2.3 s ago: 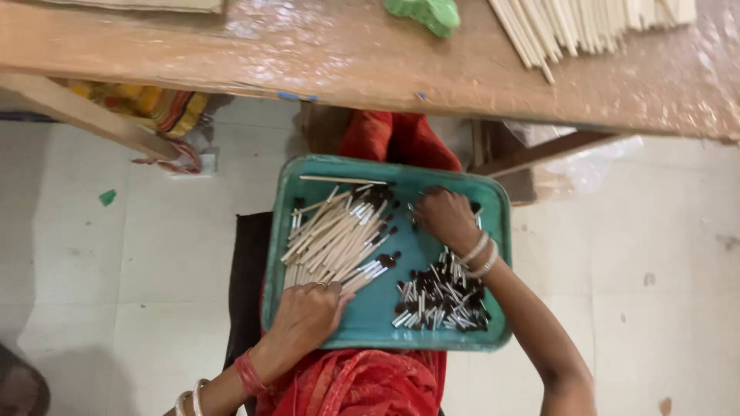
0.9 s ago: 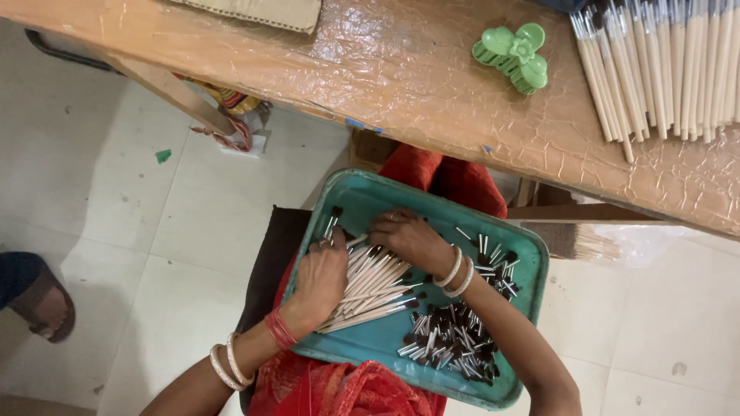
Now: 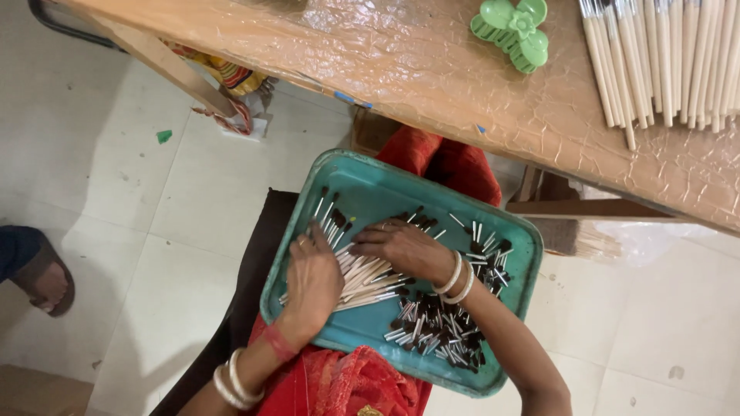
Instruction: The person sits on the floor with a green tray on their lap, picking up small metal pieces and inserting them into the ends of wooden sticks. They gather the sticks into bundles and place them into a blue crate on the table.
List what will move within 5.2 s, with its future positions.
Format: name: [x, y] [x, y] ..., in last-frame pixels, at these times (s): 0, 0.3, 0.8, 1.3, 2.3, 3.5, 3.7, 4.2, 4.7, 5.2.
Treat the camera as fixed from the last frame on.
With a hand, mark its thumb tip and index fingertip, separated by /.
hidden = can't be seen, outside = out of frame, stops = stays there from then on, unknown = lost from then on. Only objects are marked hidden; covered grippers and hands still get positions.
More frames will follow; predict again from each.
bundle of assembled paintbrushes: [356, 275] [358, 274] [358, 269] [368, 256] [374, 248] [372, 270] [381, 251] [374, 251] [398, 258] [412, 250]
left hand: [329, 263]/[311, 215] [325, 246]/[317, 237] [380, 301]/[358, 235] [361, 253]/[361, 234] [371, 256]/[367, 241] [384, 273]/[379, 255] [380, 272]/[375, 254] [377, 271]/[375, 254] [412, 275]/[423, 261] [423, 284]/[428, 248]
right hand: [387, 255]/[354, 250] [384, 258]/[353, 250] [413, 237]/[388, 225] [448, 233]/[432, 224] [469, 287]/[464, 270] [420, 260]/[421, 256] [467, 240]/[470, 228] [492, 252]/[487, 235] [433, 303]/[421, 295] [404, 318]/[435, 248]

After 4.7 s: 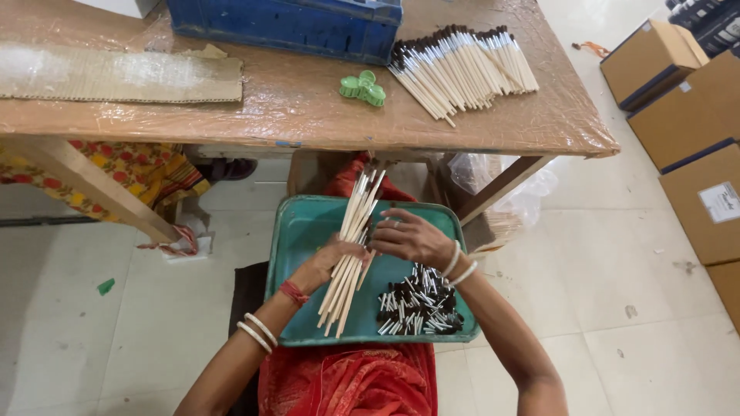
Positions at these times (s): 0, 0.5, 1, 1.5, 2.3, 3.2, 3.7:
bundle of assembled paintbrushes: [350, 248] [354, 227] [350, 229] [348, 234] [348, 237] [350, 233] [388, 211]
left hand: [365, 256]/[370, 248] [371, 247]/[366, 227] [355, 244]/[352, 227] [357, 255]/[352, 234] [356, 257]/[347, 224] [356, 262]/[351, 237] [340, 243]/[354, 233]
right hand: [381, 248]/[369, 242] [362, 252]/[365, 209] [324, 253]/[329, 229] [327, 262]/[331, 220] [327, 261]/[336, 213] [332, 263]/[334, 239] [362, 231]/[368, 201]

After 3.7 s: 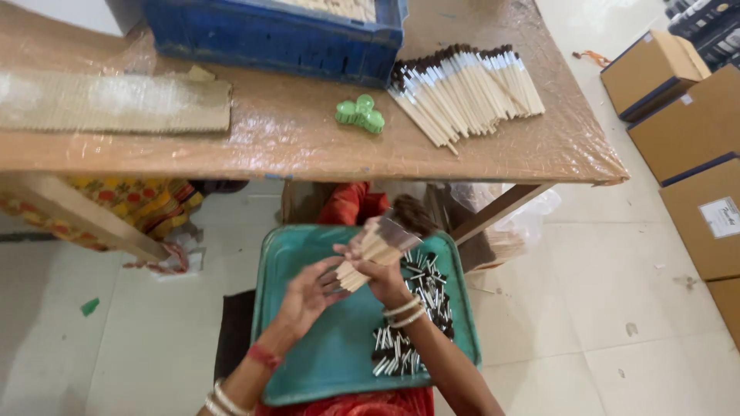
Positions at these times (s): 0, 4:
right hand: [353, 267]/[359, 232] [353, 29]/[374, 22]

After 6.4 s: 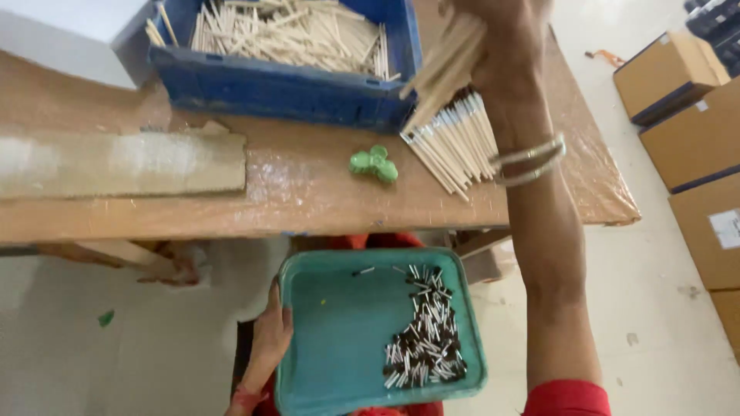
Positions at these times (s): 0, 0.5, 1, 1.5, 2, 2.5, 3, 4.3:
large bundle of wooden sticks: [371, 156] [371, 298] [361, 304] [354, 306] [350, 283] [356, 297] [350, 291] [346, 359]
left hand: [292, 309]/[274, 281] [323, 325]/[298, 279] [379, 315]/[373, 292] [376, 319]/[362, 291] [365, 296]/[360, 274] [370, 313]/[358, 286] [370, 308]/[351, 280] [358, 344]/[356, 341]

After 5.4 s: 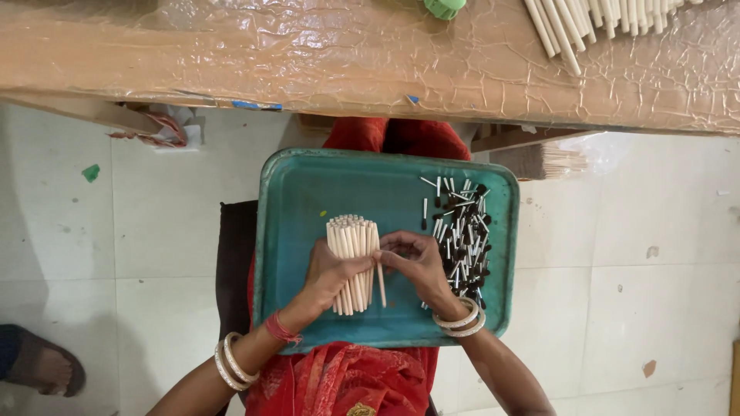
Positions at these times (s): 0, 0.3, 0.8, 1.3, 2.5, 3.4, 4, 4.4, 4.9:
small bunch of wooden sticks: [380, 275] [377, 265] [415, 239] [408, 242] [413, 260] [405, 283] [431, 236] [414, 289] [424, 227]
left hand: [372, 257]/[370, 250] [369, 259]/[370, 246] [355, 248]/[359, 228] [370, 263]/[373, 250] [362, 255]/[370, 240] [360, 252]/[362, 240] [359, 249]/[361, 236] [362, 252]/[366, 240] [371, 266]/[377, 253]
right hand: [379, 253]/[378, 244] [375, 252]/[374, 247] [398, 245]/[394, 238] [378, 257]/[383, 243] [398, 268]/[395, 268] [383, 283]/[375, 275] [435, 242]/[424, 241] [390, 285]/[383, 281] [398, 239]/[400, 234]

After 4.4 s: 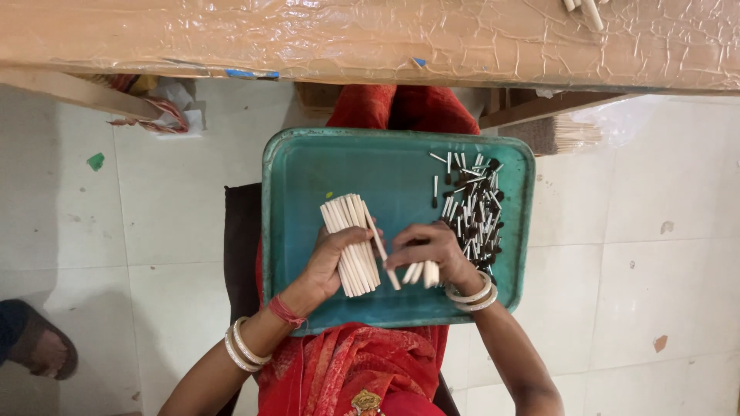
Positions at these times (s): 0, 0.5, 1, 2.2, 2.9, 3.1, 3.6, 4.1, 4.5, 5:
large bundle of wooden sticks: [350, 245] [361, 252] [359, 251] [349, 240] [358, 250] [362, 250] [353, 243] [360, 247] [362, 248] [366, 251]
small bunch of wooden sticks: [421, 270] [432, 208] [408, 220] [424, 265] [440, 210] [433, 204] [416, 269] [432, 208] [433, 208] [420, 217]
left hand: [368, 234]/[371, 221] [377, 248]/[383, 235] [378, 248]/[382, 237] [364, 233]/[367, 215] [374, 246]/[383, 229] [382, 247]/[383, 234] [377, 239]/[374, 228] [381, 245]/[383, 231] [382, 245]/[386, 231] [388, 245]/[390, 236]
right hand: [397, 267]/[390, 263] [404, 220]/[406, 215] [386, 236]/[393, 233] [396, 262]/[390, 258] [419, 209]/[420, 205] [412, 211]/[410, 210] [398, 264]/[383, 260] [407, 219]/[409, 211] [408, 215]/[409, 212] [390, 235]/[396, 217]

